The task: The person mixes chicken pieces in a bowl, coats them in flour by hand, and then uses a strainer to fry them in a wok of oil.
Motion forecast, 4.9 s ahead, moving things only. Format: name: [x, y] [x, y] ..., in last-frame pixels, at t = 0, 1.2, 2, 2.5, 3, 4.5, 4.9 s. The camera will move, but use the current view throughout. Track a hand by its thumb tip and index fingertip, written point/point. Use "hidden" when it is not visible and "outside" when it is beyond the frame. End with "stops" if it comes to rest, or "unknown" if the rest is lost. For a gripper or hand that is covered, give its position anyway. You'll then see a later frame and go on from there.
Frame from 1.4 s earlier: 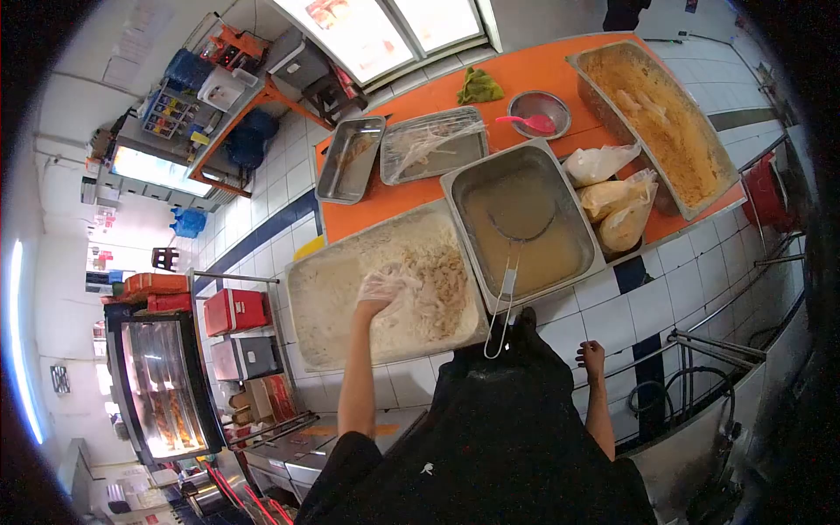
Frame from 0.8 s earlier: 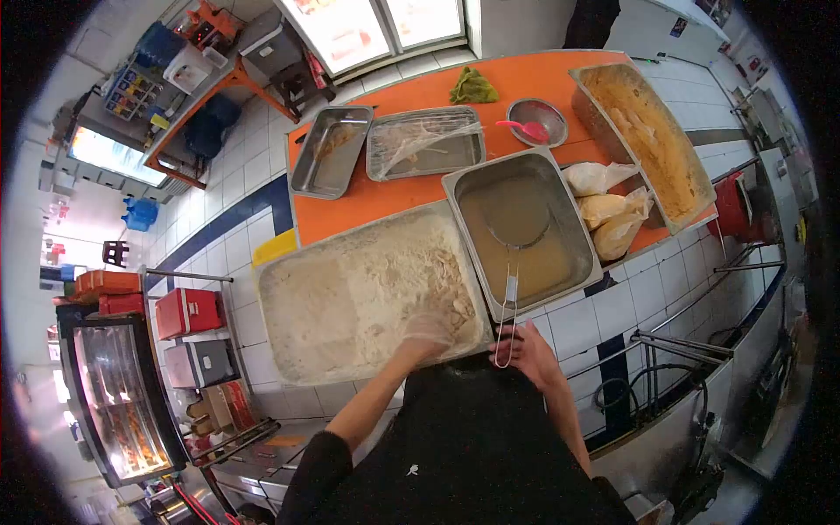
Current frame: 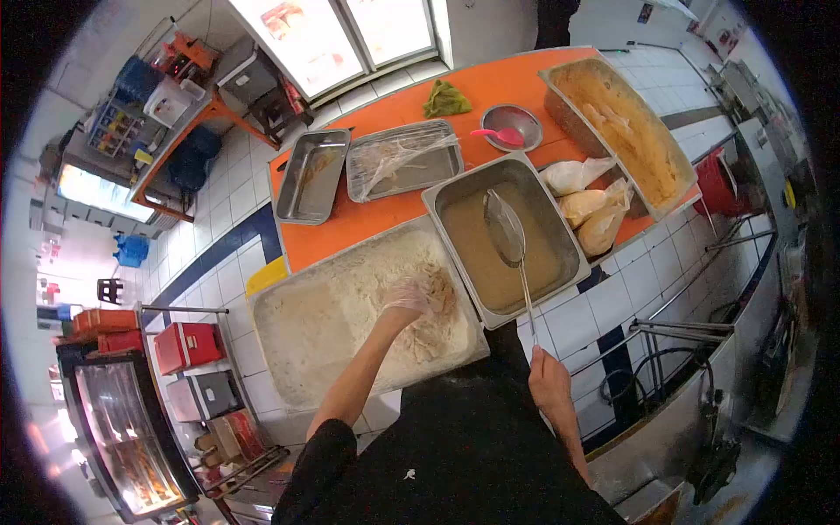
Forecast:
round steel bowl: [511, 129] [511, 129] [507, 126] [499, 128] [535, 113] [453, 317] [472, 300]
pink plastic spoon: [503, 135] [503, 135] [512, 118] [518, 126] [568, 118] [502, 325] [513, 319]
heap of chicken pieces: [427, 304] [425, 313] [412, 312] [414, 310] [414, 306] [447, 316] [468, 299]
left hand: [421, 306]/[419, 290] [432, 304]/[424, 285] [421, 318]/[407, 310] [412, 303]/[391, 286] [422, 310]/[403, 294] [374, 329]/[363, 305] [412, 338]/[412, 333]
right hand: [537, 346]/[535, 363] [531, 160]/[532, 157] [507, 97]/[506, 86] [515, 113]/[514, 111] [567, 95]/[568, 82] [494, 318]/[497, 294] [510, 306]/[517, 286]

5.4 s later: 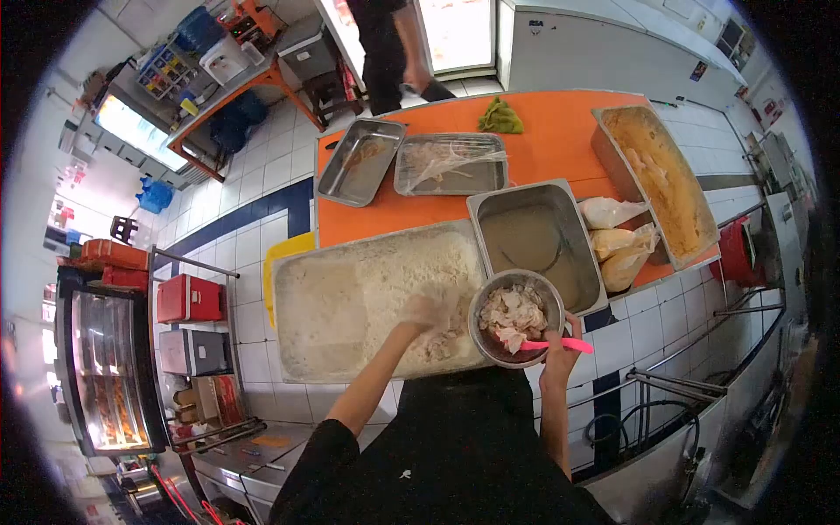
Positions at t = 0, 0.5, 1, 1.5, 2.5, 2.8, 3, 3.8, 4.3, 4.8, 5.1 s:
round steel bowl: [516, 318] [519, 317] [517, 317] [517, 316] [494, 317] [489, 316] [493, 316] [502, 311] stops
pink plastic spoon: [550, 344] [553, 341] [554, 339] [553, 340] [530, 332] [531, 332] [534, 332] stops
heap of chicken pieces: [512, 315] [515, 315] [513, 313] [514, 313] [491, 311] [486, 313] [490, 312] [498, 308] stops
left hand: [449, 304]/[443, 293] [461, 329]/[462, 306] [462, 318]/[461, 302] [437, 347]/[440, 327] [469, 318]/[468, 301] [392, 330]/[389, 319] [414, 347]/[419, 336] [442, 310]/[437, 305] [461, 322]/[459, 308] [453, 330]/[456, 320] [414, 325]/[408, 319]
right hand: [546, 331]/[559, 312] [551, 330]/[561, 311] [550, 328]/[559, 310] [551, 326]/[562, 308] [526, 320]/[531, 298] [525, 322]/[532, 299] [528, 321]/[535, 301] [533, 323]/[544, 305] stops

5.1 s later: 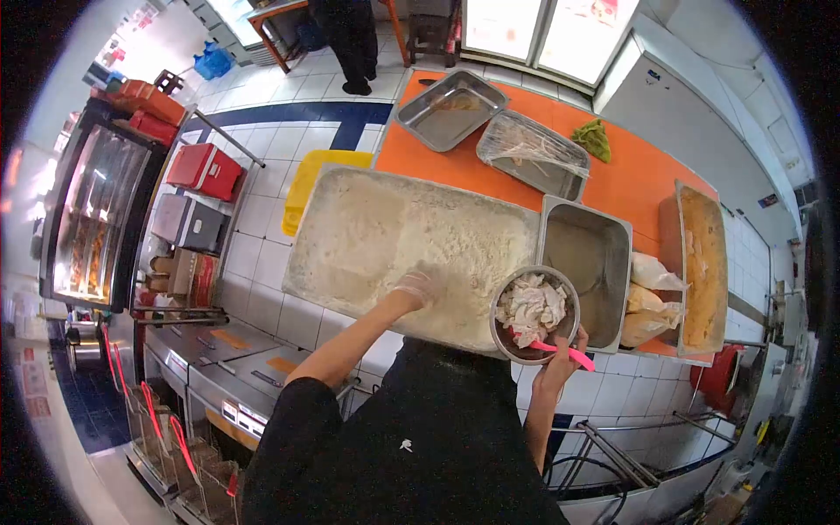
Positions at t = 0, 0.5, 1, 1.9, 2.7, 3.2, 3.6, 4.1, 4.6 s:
left hand: [436, 287]/[432, 278] [472, 292]/[475, 283] [463, 288]/[468, 281] [455, 289]/[454, 279] [498, 300]/[500, 295] [448, 315]/[447, 307] [462, 313]/[467, 301] [480, 277]/[486, 265] [533, 312]/[541, 307]

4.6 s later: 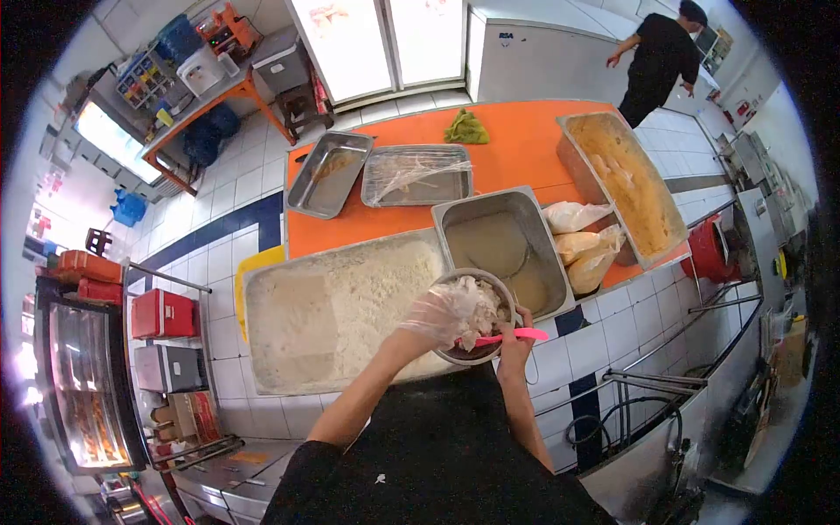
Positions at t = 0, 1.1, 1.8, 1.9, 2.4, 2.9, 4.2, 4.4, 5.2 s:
round steel bowl: [472, 316] [541, 160] [517, 169] stops
pink plastic spoon: [508, 336] [571, 175] [533, 185] [536, 178] [536, 178] [536, 178] [536, 178] [529, 173] [513, 212]
heap of chicken pieces: [472, 310] [541, 156] [516, 168] stops
left hand: [457, 317]/[463, 308] [408, 333]/[410, 328] [383, 321]/[387, 313] [377, 306]/[382, 300] [403, 318]/[407, 313] [344, 337]/[338, 327] [513, 169]/[503, 173] [513, 175]/[505, 172] [502, 234]/[494, 239]
right hand: [501, 324]/[512, 306] [568, 168]/[575, 164] [538, 174]/[534, 180] [547, 178]/[543, 181] [405, 317]/[403, 304] [415, 302]/[401, 274] [624, 196]/[619, 197] [602, 172]/[598, 174] [546, 171]/[548, 169]

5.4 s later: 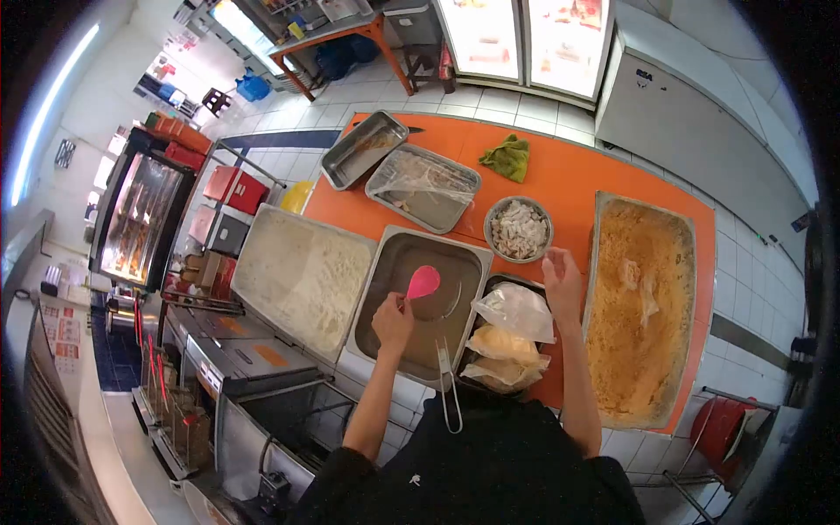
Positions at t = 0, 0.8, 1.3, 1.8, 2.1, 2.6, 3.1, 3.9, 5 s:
pink plastic spoon: [419, 286] [436, 276] [491, 226] [447, 243] [416, 294] [431, 286] [439, 260] [498, 217] [427, 273]
left hand: [407, 299]/[402, 298] [414, 292]/[411, 291] [469, 229]/[464, 229] [429, 263]/[423, 259] [406, 306]/[398, 303] [416, 303]/[415, 302] [415, 275]/[417, 276] [472, 232]/[470, 226] [410, 292]/[410, 290]
right hand: [548, 259]/[552, 251] [598, 368]/[594, 364] [605, 374]/[600, 370] [620, 372]/[615, 367] [614, 358]/[610, 353] [609, 358]/[605, 354] [614, 361]/[609, 356] [614, 368]/[609, 363] [598, 346]/[592, 342]

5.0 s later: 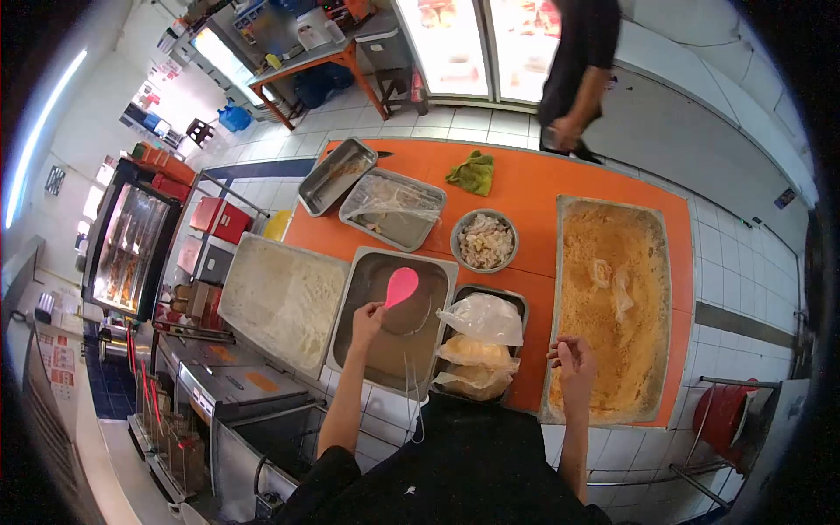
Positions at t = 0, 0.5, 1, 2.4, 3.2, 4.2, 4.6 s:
pink plastic spoon: [398, 289] [437, 240] [472, 213] [496, 234] [483, 243] [491, 231] [492, 249]
left hand: [383, 308]/[384, 306] [415, 247]/[416, 249] [459, 225]/[458, 215] [475, 238]/[484, 234] [473, 247]/[473, 245] [480, 238]/[477, 237] [486, 256]/[487, 250]
right hand: [564, 343]/[558, 340] [536, 306]/[528, 306] [503, 260]/[515, 253] [513, 227]/[510, 221] [513, 239]/[511, 237] stops

